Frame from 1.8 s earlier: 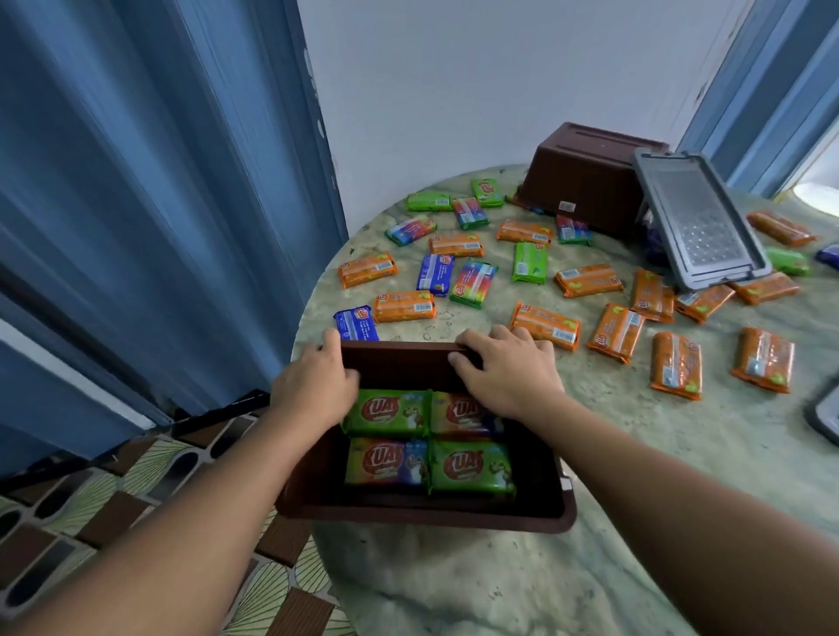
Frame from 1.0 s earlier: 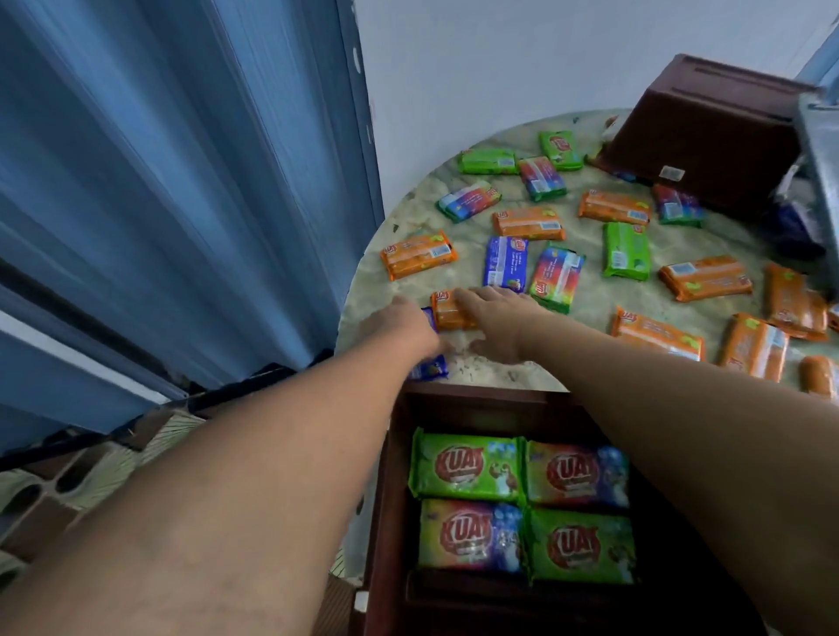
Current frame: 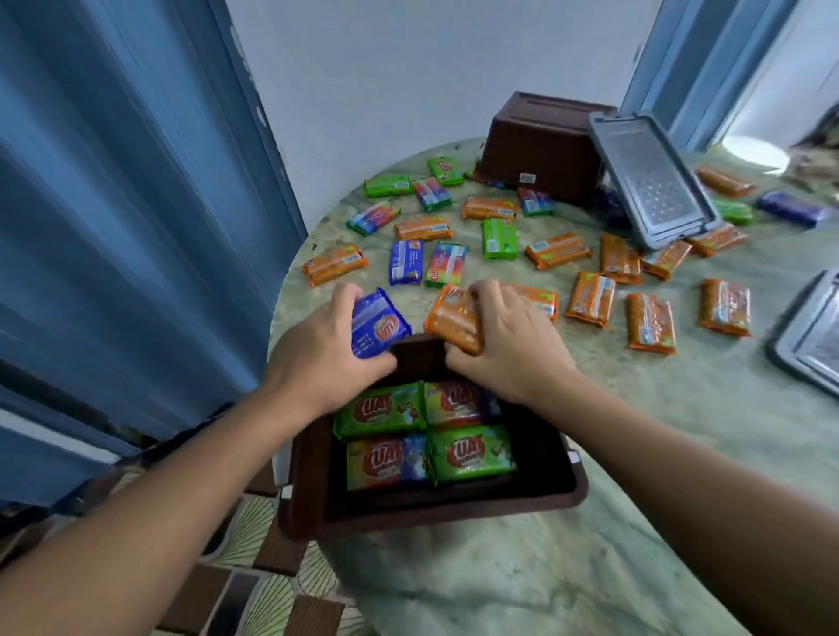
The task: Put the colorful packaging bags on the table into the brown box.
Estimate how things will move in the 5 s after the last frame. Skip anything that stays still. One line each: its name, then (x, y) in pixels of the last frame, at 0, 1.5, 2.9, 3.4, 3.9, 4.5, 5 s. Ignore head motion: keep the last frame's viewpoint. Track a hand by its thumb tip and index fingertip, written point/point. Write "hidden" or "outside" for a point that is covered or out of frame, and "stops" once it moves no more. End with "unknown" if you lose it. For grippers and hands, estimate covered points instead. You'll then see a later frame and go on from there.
blue soap packet: (375, 324) (390, 436) (392, 454) stops
orange soap packet: (456, 317) (465, 427) (465, 426) (464, 427) (456, 412) (466, 426) (465, 436)
left hand: (395, 357)/(363, 305) (400, 407)/(402, 386) (385, 487)/(400, 419) (396, 486)/(402, 417) (409, 483)/(409, 416) (406, 481)/(412, 414) (398, 479)/(409, 413)
right hand: (446, 350)/(472, 300) (461, 461)/(456, 396) (461, 462)/(454, 393) (458, 462)/(452, 393) (458, 400)/(462, 394) (454, 403)/(452, 386) (456, 440)/(437, 404)

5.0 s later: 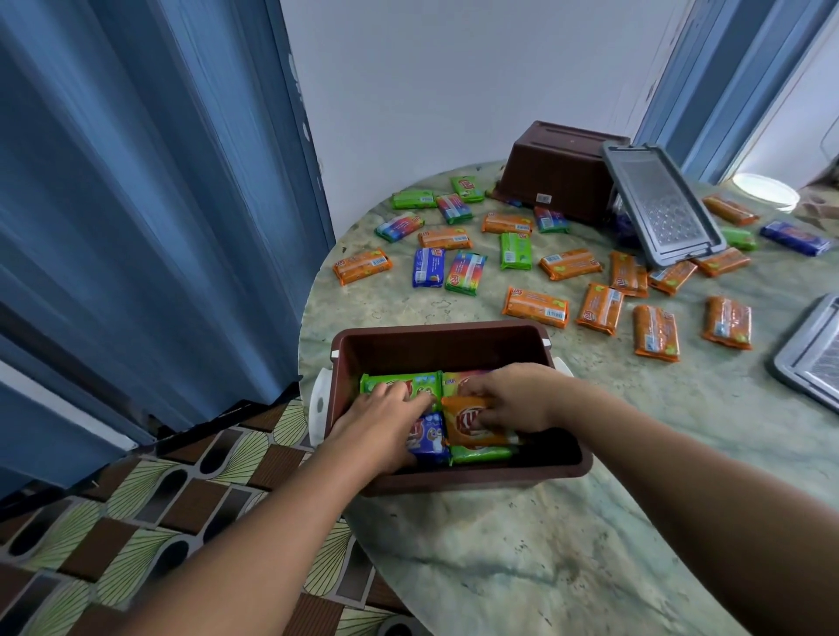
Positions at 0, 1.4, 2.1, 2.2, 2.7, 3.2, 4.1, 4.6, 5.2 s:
brown plastic box: (452, 407) (446, 405) (425, 343) stops
blue soap packet: (416, 437) (388, 363) stops
orange soap packet: (478, 421) (455, 376) stops
orange soap packet: (362, 265) (362, 265) (362, 265) (362, 265) (362, 265) (375, 259) (387, 220) (405, 309) (416, 311)
blue soap packet: (429, 266) (429, 266) (429, 266) (429, 266) (429, 266) (427, 265) (435, 238) (455, 296) (458, 332)
left hand: (416, 454)/(429, 396) (348, 359)/(337, 320) (353, 294)/(348, 261) (354, 295)/(348, 261) (375, 262)/(367, 268) (379, 268)/(372, 255) (396, 236)/(373, 210) (396, 333)/(407, 282) (406, 321)/(412, 296)
right hand: (472, 419)/(455, 389) (488, 342)/(493, 313) (480, 299)/(487, 281) (481, 300)/(488, 282) (467, 263)/(477, 277) (419, 258)/(434, 252) (413, 258)/(450, 230) (439, 317)/(459, 272) (445, 344)/(453, 298)

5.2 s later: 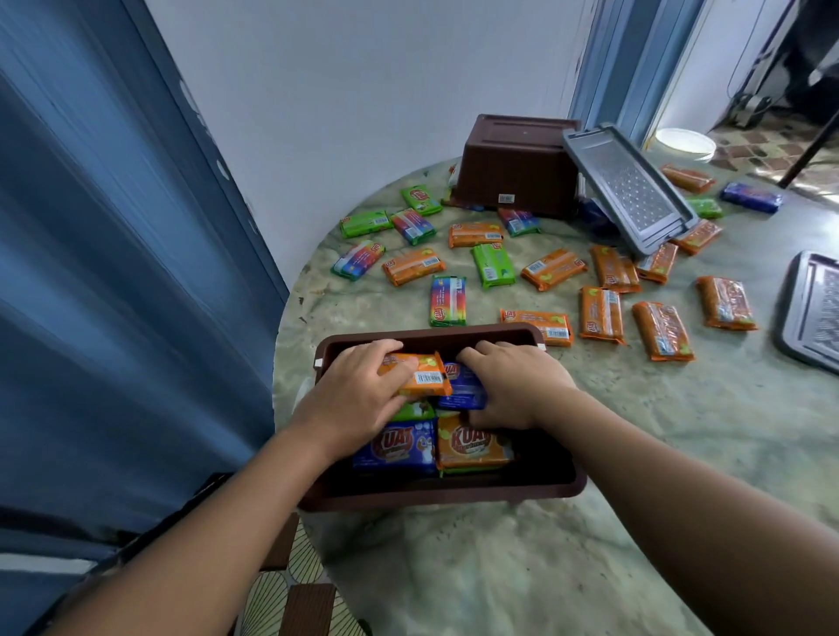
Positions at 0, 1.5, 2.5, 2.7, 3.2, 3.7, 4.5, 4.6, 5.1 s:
brown plastic box: (442, 417) (442, 417) (442, 417) (442, 417) (442, 417) (438, 419) (485, 412) stops
orange soap packet: (413, 375) (398, 395) (398, 395) (400, 394) (397, 394) (447, 379) stops
blue soap packet: (465, 387) (463, 376) (465, 388) (467, 392) (463, 393) (516, 386) stops
left hand: (407, 394)/(406, 361) (405, 406)/(399, 377) (404, 408)/(400, 378) (402, 405)/(398, 374) (408, 400)/(401, 376) (352, 333)/(332, 341) (420, 306)/(402, 317) (434, 286)/(418, 303) (470, 302)/(435, 278)
right hand: (459, 411)/(452, 349) (464, 351)/(455, 334) (456, 384)/(445, 347) (458, 403)/(450, 348) (456, 405)/(449, 364) (471, 346)/(474, 320) (532, 316)/(535, 322) (537, 296)/(534, 319) (532, 328)/(519, 299)

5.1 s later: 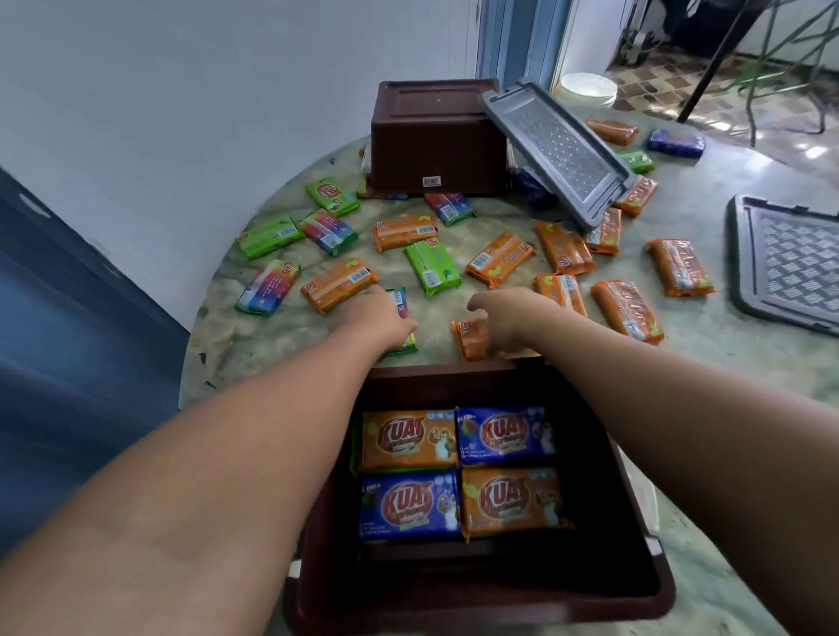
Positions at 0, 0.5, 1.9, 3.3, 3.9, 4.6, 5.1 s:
rainbow soap packet: (396, 320) (393, 306) (411, 459) (412, 496) (412, 491) (408, 485) (284, 416)
orange soap packet: (488, 337) (466, 304) (518, 494) (501, 449) (504, 483) (495, 483) (376, 414)
left hand: (415, 320)/(367, 296) (414, 339)/(361, 297) (398, 455)/(399, 418) (437, 546)/(416, 465) (435, 544)/(421, 464) (423, 541)/(423, 461) (358, 424)/(287, 411)
right hand: (494, 342)/(471, 306) (451, 337)/(465, 290) (511, 525)/(496, 431) (500, 463)/(498, 428) (491, 470)/(488, 445) (498, 544)/(473, 455) (547, 409)/(592, 350)

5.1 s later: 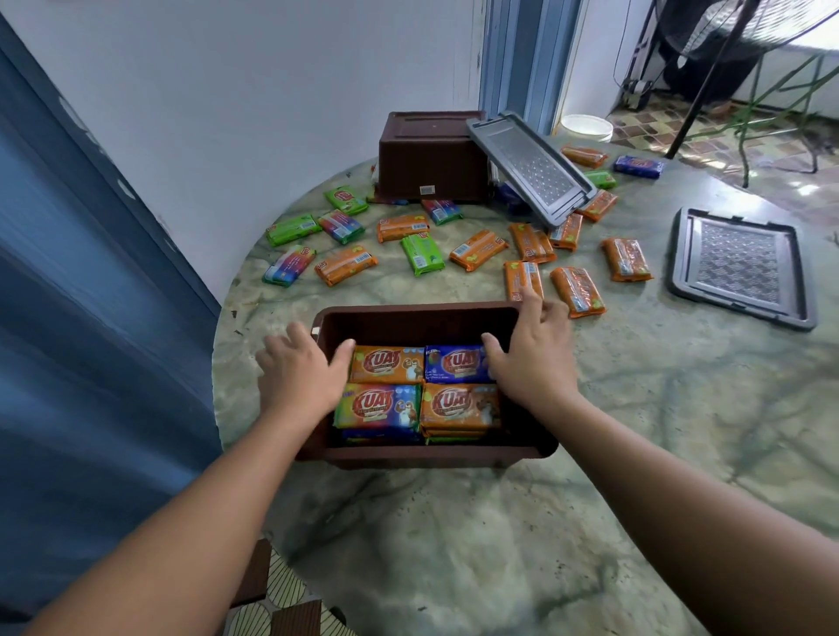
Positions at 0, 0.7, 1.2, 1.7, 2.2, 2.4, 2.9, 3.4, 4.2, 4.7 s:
brown plastic box: (423, 386) (385, 357) (330, 327) (321, 324) stops
rainbow soap packet: (288, 265) (288, 265) (288, 265) (288, 265) (294, 257) (299, 264) (313, 260) (308, 218) (316, 313) (313, 294)
orange soap packet: (346, 265) (346, 265) (346, 265) (346, 265) (339, 263) (343, 271) (357, 274) (361, 228) (374, 311) (373, 311)
left hand: (348, 340)/(298, 332) (300, 314)/(283, 321) (256, 290)/(239, 291) (276, 279)/(264, 269) (300, 253)/(287, 252) (308, 270)/(288, 253) (318, 270)/(289, 249) (316, 237)/(288, 201) (312, 323)/(322, 288) (298, 278)/(313, 256)
right hand: (486, 332)/(521, 293) (471, 322)/(480, 284) (408, 297)/(424, 261) (377, 257)/(392, 241) (339, 264)/(336, 246) (346, 269)/(334, 241) (350, 278)/(366, 251) (335, 244)/(365, 217) (355, 325)/(370, 283) (354, 325)/(372, 286)

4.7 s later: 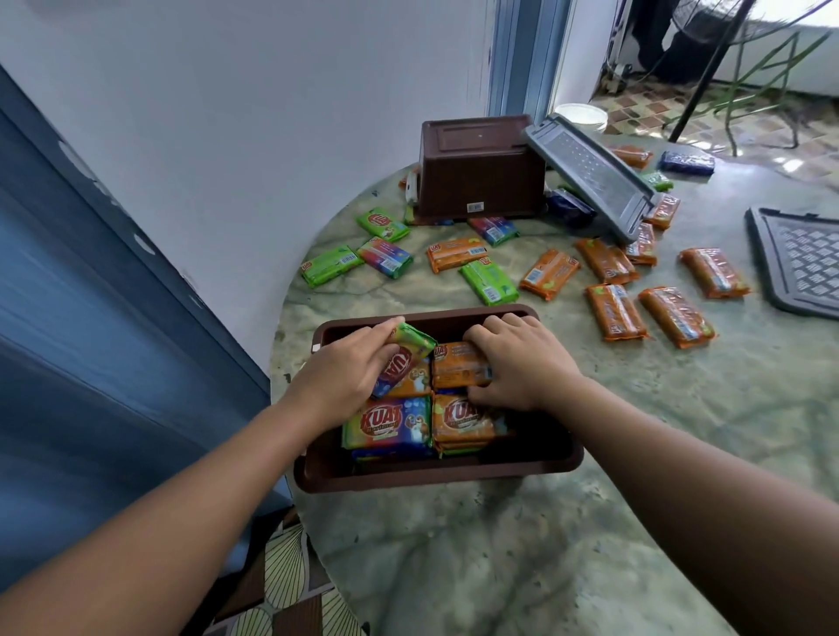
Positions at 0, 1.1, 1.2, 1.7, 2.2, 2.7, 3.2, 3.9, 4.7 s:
brown plastic box: (435, 399) (435, 399) (435, 399) (435, 399) (435, 399) (435, 399) (435, 399) (426, 385) (424, 355)
rainbow soap packet: (401, 357) (388, 367) (393, 374) (395, 370) (396, 370) (396, 371) (394, 370) (392, 341) (392, 341)
orange soap packet: (464, 365) (463, 365) (463, 365) (462, 366) (460, 346) (463, 367) (461, 368) (461, 344) (461, 344)
left hand: (393, 344)/(401, 313) (384, 384)/(342, 337) (381, 396)/(356, 321) (394, 390)/(395, 354) (388, 393)/(397, 363) (391, 393)/(402, 361) (390, 392)/(403, 362) (358, 325)/(342, 308) (366, 298)/(368, 266)
right hand: (462, 392)/(466, 337) (462, 394)/(467, 343) (461, 393)/(467, 342) (459, 391)/(466, 340) (464, 346)/(461, 332) (459, 343)/(449, 329) (453, 379)/(443, 337) (468, 316)/(472, 295) (455, 295)/(468, 278)

